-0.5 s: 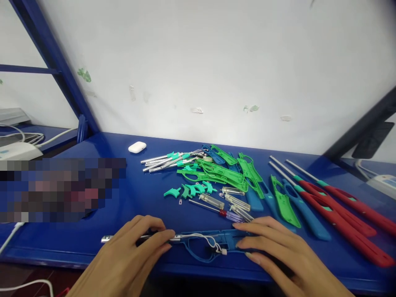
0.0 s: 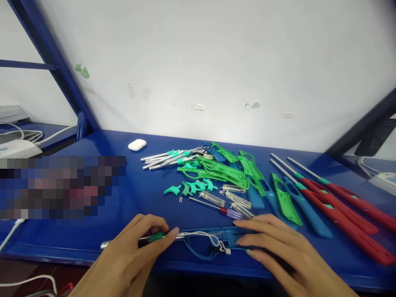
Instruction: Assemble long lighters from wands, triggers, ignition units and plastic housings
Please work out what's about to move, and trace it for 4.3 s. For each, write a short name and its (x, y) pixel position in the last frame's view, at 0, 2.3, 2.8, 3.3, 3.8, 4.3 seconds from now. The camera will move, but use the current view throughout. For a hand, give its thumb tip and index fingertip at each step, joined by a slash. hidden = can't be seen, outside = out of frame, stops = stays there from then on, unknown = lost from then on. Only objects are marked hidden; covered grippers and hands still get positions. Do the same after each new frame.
teal green plastic trigger: (173, 190) (173, 190) (173, 192) (198, 237) (203, 242) (207, 240)
left hand: (154, 245)/(179, 231) (165, 222)/(173, 204) (164, 190)/(166, 192) (174, 236)/(193, 229) (181, 242)/(197, 237) (178, 234)/(200, 233)
right hand: (252, 256)/(237, 242) (230, 243)/(222, 243) (231, 244)/(221, 240) (230, 243)/(220, 242) (232, 242)/(226, 241) (231, 245)/(225, 244)

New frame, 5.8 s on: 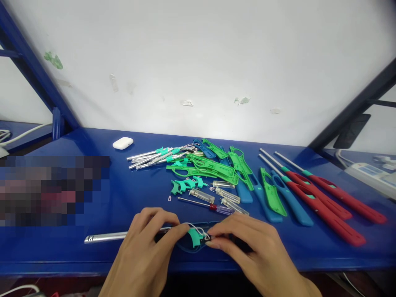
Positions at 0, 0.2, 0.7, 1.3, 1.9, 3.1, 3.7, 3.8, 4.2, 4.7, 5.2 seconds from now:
left hand: (166, 228)/(189, 225) (169, 230)/(188, 227) (174, 228)/(188, 225) (174, 240)/(190, 226) (185, 243)/(194, 230) (183, 244)/(191, 232) (186, 245)/(190, 230) (188, 246)/(190, 230) (184, 245)/(192, 229) (184, 240)/(193, 230) (185, 241)/(189, 226)
right hand: (208, 242)/(208, 241) (210, 240)/(208, 242) (211, 237)/(207, 240) (212, 239)/(206, 243) (216, 238)/(203, 240) (215, 223)/(208, 226) (215, 237)/(206, 241) (217, 236)/(205, 242) (221, 239)/(204, 236) (219, 242)/(206, 239) (218, 241)/(206, 232)

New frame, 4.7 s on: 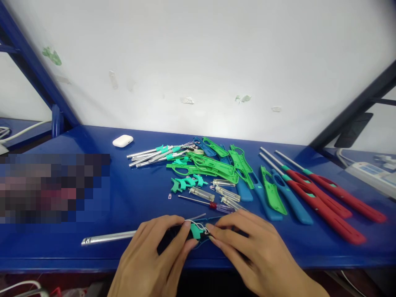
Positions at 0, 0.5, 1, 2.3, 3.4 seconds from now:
right hand: (219, 240)/(205, 237) (218, 239)/(205, 230) (206, 218)/(197, 220) (217, 221)/(194, 225) (215, 220)/(194, 226)

